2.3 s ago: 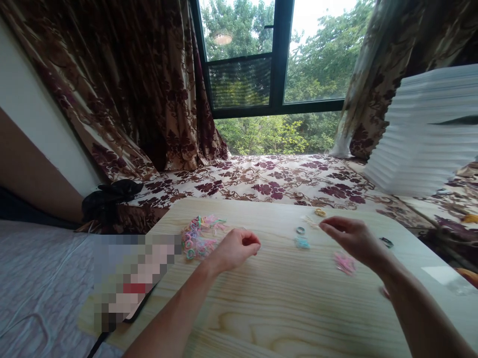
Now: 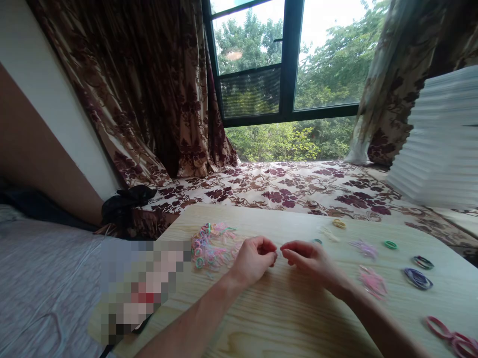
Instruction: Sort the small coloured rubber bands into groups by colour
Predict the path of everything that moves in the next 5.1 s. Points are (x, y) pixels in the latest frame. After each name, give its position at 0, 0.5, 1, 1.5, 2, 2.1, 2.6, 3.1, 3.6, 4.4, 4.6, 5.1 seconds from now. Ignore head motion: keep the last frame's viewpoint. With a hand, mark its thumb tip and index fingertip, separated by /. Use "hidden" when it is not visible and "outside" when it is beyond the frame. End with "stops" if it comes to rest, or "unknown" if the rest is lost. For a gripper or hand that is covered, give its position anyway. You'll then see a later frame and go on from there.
small light blue rubber band: (279, 250) (282, 251) (324, 243) (325, 253) hidden hidden hidden hidden hidden hidden hidden hidden
small lilac rubber band: hidden hidden hidden hidden hidden hidden (279, 255) (285, 255) (287, 253) (378, 251) (377, 250) hidden
left hand: (278, 254)/(277, 251) (278, 250)/(279, 251) (272, 244)/(275, 245) (274, 245)/(277, 247) (280, 247)/(279, 247) (283, 249)/(279, 247) (284, 249)/(279, 250) (285, 262)/(286, 257) (284, 258)/(284, 259) (279, 257)/(280, 255) stops
right hand: (282, 250)/(279, 254) (284, 251)/(282, 258) (323, 239)/(322, 245) (327, 248)/(331, 260) (303, 242)/(303, 250) (292, 247)/(290, 254) (285, 254)/(286, 265) (286, 254)/(288, 265) (289, 250)/(289, 259) (382, 247)/(382, 255) (380, 247)/(382, 257) (388, 248)/(389, 258)

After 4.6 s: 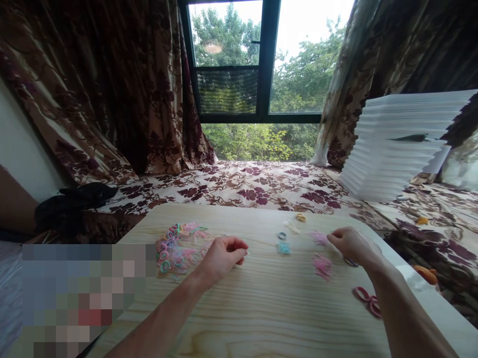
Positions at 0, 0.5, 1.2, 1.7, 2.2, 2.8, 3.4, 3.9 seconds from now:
small lilac rubber band: hidden hidden hidden hidden hidden (326, 262) (328, 258) (327, 235)
right hand: (328, 235)/(330, 243) (334, 235)/(335, 244) (328, 238)/(325, 241) (329, 252)/(329, 259) (336, 259)/(331, 262) (331, 265)/(329, 264) (335, 261)/(330, 265) (331, 236)/(327, 239)

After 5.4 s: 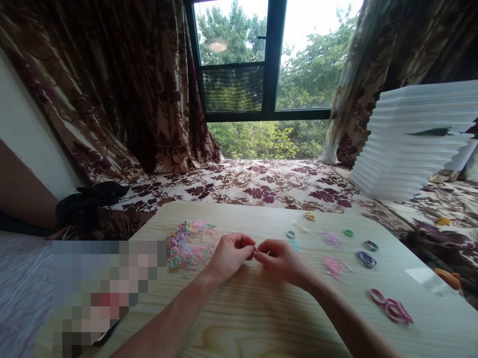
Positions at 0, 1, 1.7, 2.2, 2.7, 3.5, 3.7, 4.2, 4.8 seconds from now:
small pale yellow rubber band: (254, 250) (259, 252) (306, 226) hidden hidden hidden hidden hidden hidden
left hand: (256, 247)/(256, 246) (259, 242)/(255, 257) (254, 242)/(254, 249) (254, 241)/(254, 248) (255, 242)/(254, 249) (256, 241)/(255, 249) (255, 241)/(255, 249) (256, 241)/(255, 248) (249, 234)/(249, 240)
right hand: (255, 252)/(256, 259) (259, 251)/(261, 258) (310, 225)/(307, 227) (323, 221)/(321, 222) (346, 245)/(343, 248) (333, 229)/(330, 228) (322, 229)/(318, 225) (320, 227)/(317, 231) (339, 221)/(333, 224)

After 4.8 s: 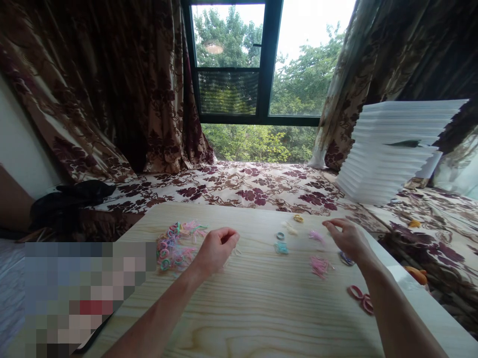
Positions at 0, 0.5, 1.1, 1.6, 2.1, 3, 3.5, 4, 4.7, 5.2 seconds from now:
small lilac rubber band: hidden hidden hidden hidden hidden (331, 262) (331, 262) (331, 262) (330, 262) (319, 233)
left hand: (240, 235)/(240, 241) (232, 229)/(231, 236) (234, 232)/(233, 238) (234, 232)/(233, 239) (234, 233)/(234, 240) (255, 264)/(262, 264) stops
right hand: (324, 223)/(319, 226) (324, 246)/(328, 250) (323, 239)/(325, 247) (322, 240)/(328, 249) unknown

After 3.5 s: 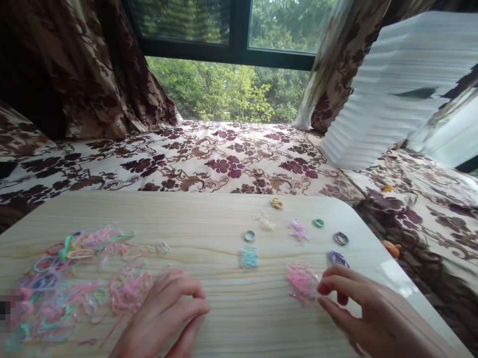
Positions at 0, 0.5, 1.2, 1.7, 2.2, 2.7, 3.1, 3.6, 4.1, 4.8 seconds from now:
small lilac rubber band: (317, 278) (317, 278) (317, 278) (303, 227) hidden hidden hidden hidden hidden hidden
left hand: (196, 314)/(206, 311) (197, 316)/(206, 310) (198, 317)/(207, 311) (196, 316)/(205, 312) (193, 316)/(203, 313) (192, 315)/(202, 311) (193, 312)/(202, 308) (190, 311)/(201, 306) (170, 278)/(181, 272) (166, 274)/(176, 270)
right hand: (323, 293)/(323, 303) (320, 300)/(329, 316) (324, 280)/(323, 291) (310, 226)/(307, 236) (318, 231)/(306, 230) (311, 227)/(308, 234) (316, 220)/(307, 222) (324, 244)/(304, 245) (343, 290)/(321, 294) (322, 300)/(316, 312)

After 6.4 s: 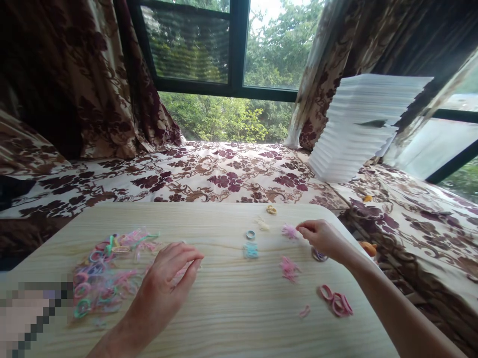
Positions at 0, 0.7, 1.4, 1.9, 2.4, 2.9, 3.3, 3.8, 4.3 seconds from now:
small pale yellow rubber band: hidden hidden hidden hidden hidden (196, 258) (210, 261) (216, 255) (267, 222)
left hand: (197, 263)/(202, 258) (196, 260)/(201, 258) (169, 237)/(174, 235) (177, 251)/(183, 251) (193, 261)/(198, 263) (193, 259)/(197, 261) (202, 266)/(207, 268) (201, 261)/(206, 262) (188, 247)/(194, 248)
right hand: (300, 227)/(297, 236) (304, 271)/(294, 271) (300, 289)/(300, 292) (217, 257)/(218, 262) (219, 262)/(216, 264) (212, 266)/(207, 261) (213, 262)/(207, 256) (217, 256)/(217, 259) (270, 222)/(267, 223)

